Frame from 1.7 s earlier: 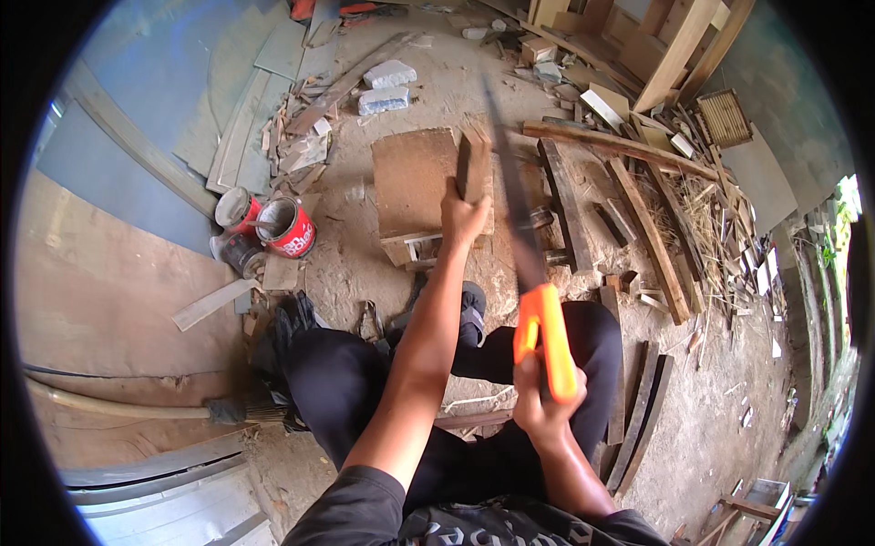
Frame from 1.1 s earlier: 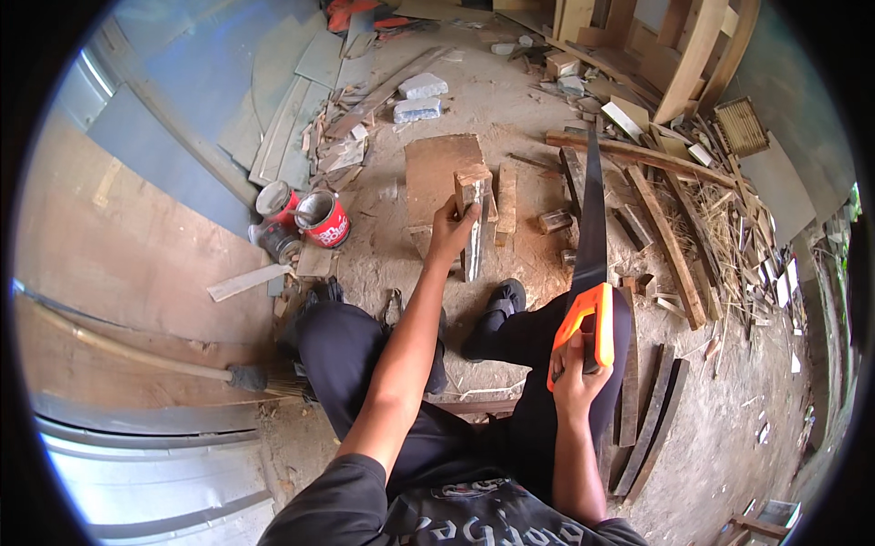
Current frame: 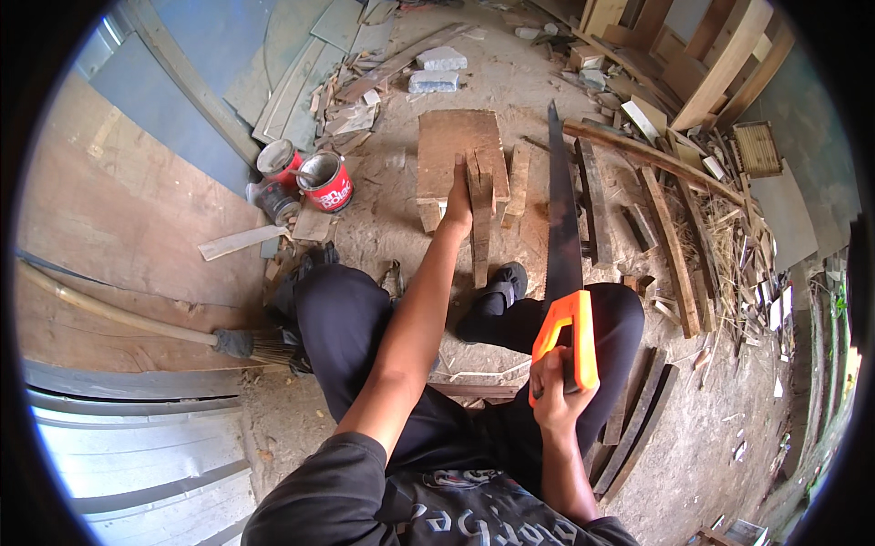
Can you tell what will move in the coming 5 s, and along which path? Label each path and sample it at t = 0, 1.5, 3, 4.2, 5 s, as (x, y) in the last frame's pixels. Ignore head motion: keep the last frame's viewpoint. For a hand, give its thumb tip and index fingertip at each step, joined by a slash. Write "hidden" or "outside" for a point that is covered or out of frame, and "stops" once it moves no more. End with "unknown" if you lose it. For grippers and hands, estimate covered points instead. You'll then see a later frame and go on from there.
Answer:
hand saw with orange handle: (565, 259) (514, 239) (497, 102) (530, 148) (507, 94)
tapered wooden piece with white streak: (481, 216) (482, 197) (501, 169) (498, 167) (505, 165)
left hand: (449, 158)/(491, 185) (488, 184)/(486, 183) (513, 178)/(498, 177) (510, 174)/(496, 172) (518, 176)/(503, 174)
right hand: (548, 355)/(547, 354) (519, 331)/(523, 331) (512, 131)/(520, 143) (551, 204)/(554, 202) (514, 123)/(519, 134)

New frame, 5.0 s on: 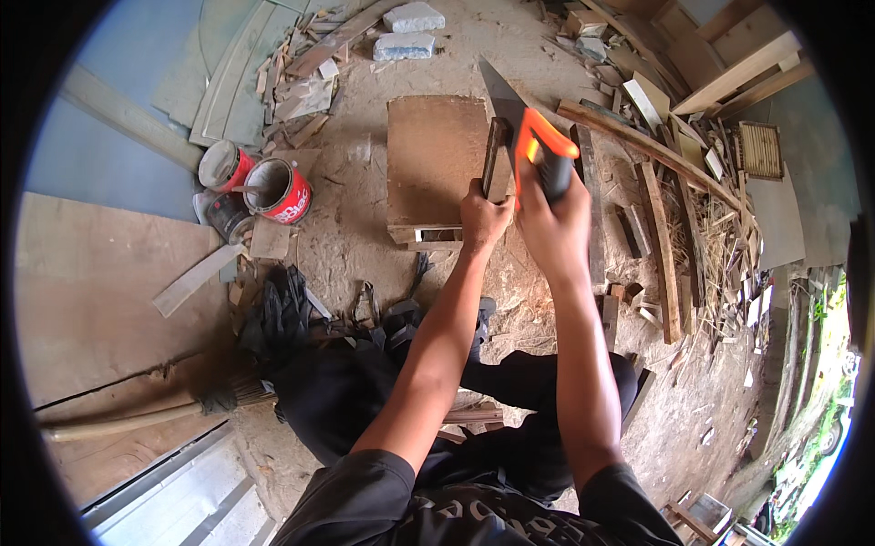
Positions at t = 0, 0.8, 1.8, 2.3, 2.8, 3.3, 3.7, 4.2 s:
hand saw with orange handle: (515, 120) (531, 223) (536, 190) (530, 170) (523, 159) (522, 162) (516, 118) (511, 101)
right hand: (523, 169)/(527, 180) (541, 313)/(548, 291) (571, 263)/(581, 273) (570, 245)/(574, 253) (550, 228)/(561, 238) (549, 232)/(558, 245) (537, 162)/(545, 178) (522, 159)/(523, 163)

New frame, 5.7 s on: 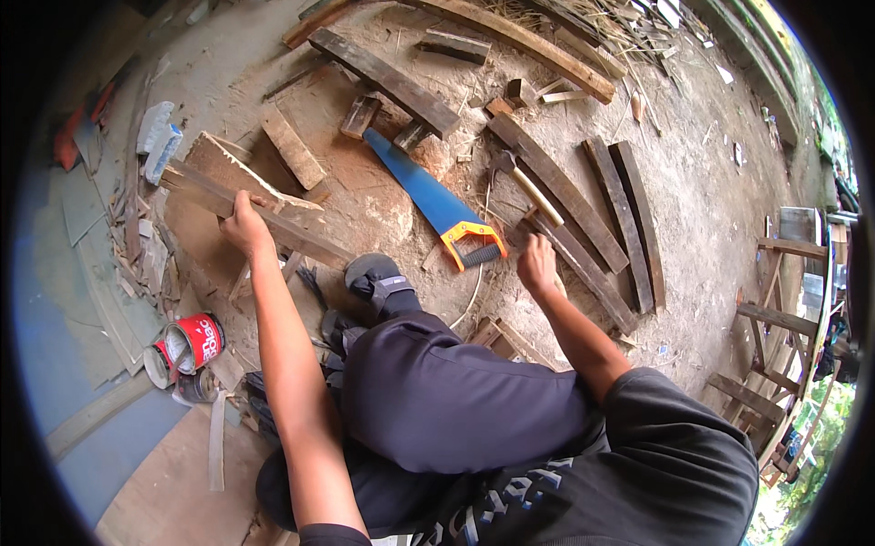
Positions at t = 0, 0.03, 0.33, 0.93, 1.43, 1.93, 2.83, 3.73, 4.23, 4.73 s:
tapered wooden piece with white streak: (257, 218) (258, 218) (258, 198) (257, 252) (272, 252) (305, 247) (304, 253) (275, 288) stops
machete with wooden handle: (511, 232) (511, 232) (529, 251) (474, 3) (280, 243) (318, 209) (315, 182) (291, 231) (279, 219) (279, 230)
left hand: (243, 194)/(259, 201) (242, 195)/(258, 202) (252, 187)/(264, 195) (292, 214)/(267, 222) (309, 210)/(284, 218) (327, 187)/(297, 195) (336, 193)/(300, 197) unknown
right hand: (520, 255)/(525, 235) (525, 259)/(532, 237) (538, 276)/(545, 265) (489, 143)/(508, 116) (334, 296)/(323, 264) (362, 266)/(361, 239) (374, 237)/(373, 207) (371, 260)/(360, 227) (370, 238)/(335, 201) (377, 242)/(339, 206)

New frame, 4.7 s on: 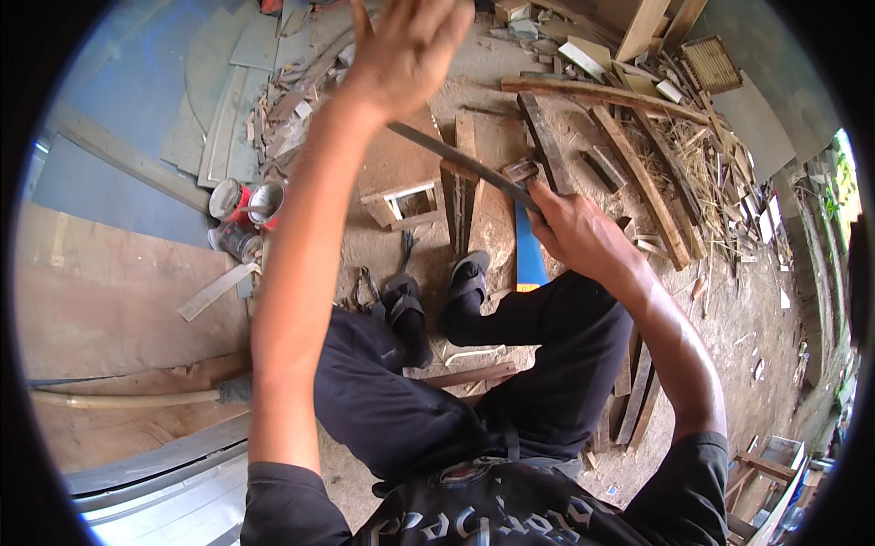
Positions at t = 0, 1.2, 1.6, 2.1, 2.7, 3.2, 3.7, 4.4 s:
tapered wooden piece with white streak: (459, 205) (470, 192) (435, 189) (431, 190) (411, 195) (429, 189) (422, 183) (422, 221)
machete with wooden handle: (489, 176) (507, 159) (556, 211) (522, 260) (529, 257) (528, 263) (531, 270) (526, 263)
left hand: (486, 18)/outside (471, 195)/(452, 159) (428, 187)/(417, 165) (430, 187)/(406, 160) (451, 163)/(392, 156) (448, 183)/(421, 164) (438, 183)/(399, 151) (443, 159)/(366, 126)
right hand: (540, 219)/(536, 189) (506, 213)/(516, 200) (530, 254)/(533, 248) (512, 291)/(513, 286) (520, 290)/(521, 287) (524, 296)/(527, 295) (530, 314)/(532, 293) (522, 337)/(525, 314)

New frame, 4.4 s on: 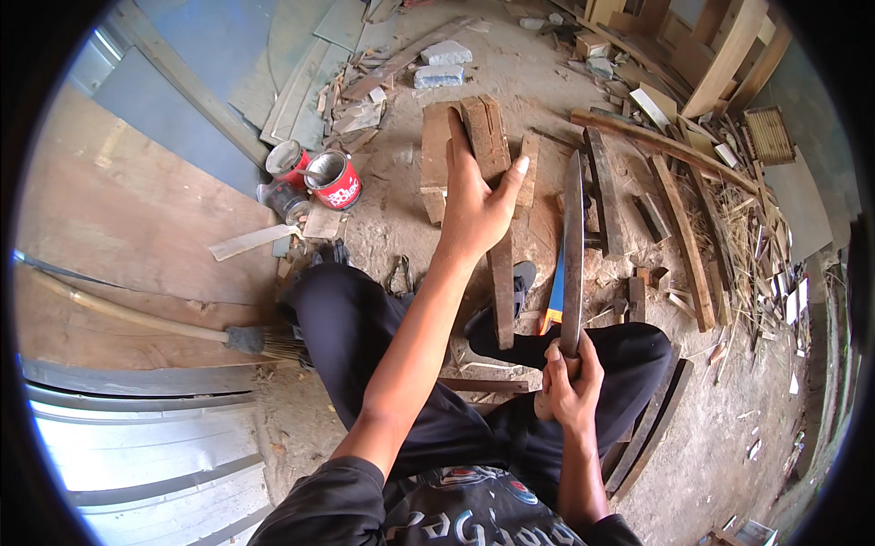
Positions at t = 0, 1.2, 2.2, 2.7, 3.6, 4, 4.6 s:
tapered wooden piece with white streak: (498, 205) (504, 224) (508, 229) (503, 231) (522, 194) (563, 217) (484, 219)
machete with wooden handle: (573, 280) (565, 269) (602, 253) (551, 270) (648, 239) (636, 151) (604, 185)
left hand: (523, 161)/(459, 113) (499, 163)/(480, 103) (501, 161)/(497, 118) (491, 158)/(489, 116) (542, 194)/(477, 117) (574, 221)/(538, 140) (513, 222)/(475, 165)
right hand: (553, 349)/(560, 328) (566, 382)/(586, 347) (563, 373)/(600, 338) (549, 378)/(572, 342) (578, 305)/(627, 269) (581, 209)/(633, 169) (562, 252)/(595, 217)

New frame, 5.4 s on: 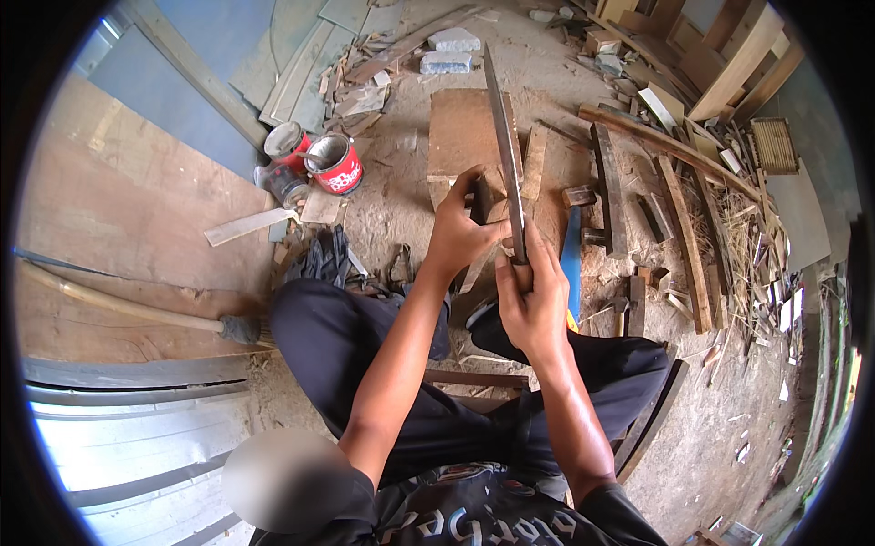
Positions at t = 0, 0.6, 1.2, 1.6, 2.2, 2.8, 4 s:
tapered wooden piece with white streak: (488, 222) (483, 224) (494, 231) (514, 199) (475, 208) (480, 203) (483, 204)
machete with wooden handle: (513, 184) (505, 190) (524, 221) (570, 193) (486, 189) (501, 193) (497, 194)
left hand: (510, 217)/(487, 173) (505, 235)/(488, 196) (522, 241)/(506, 214) (537, 221)/(512, 173) (500, 221)/(488, 198) (503, 215)/(491, 193) (509, 221)/(495, 201)
right hand: (503, 264)/(525, 219) (499, 266)/(524, 222) (512, 285)/(530, 269) (532, 283)/(553, 255) (486, 270)/(489, 253) (494, 275)/(484, 259) (496, 275)/(503, 251)

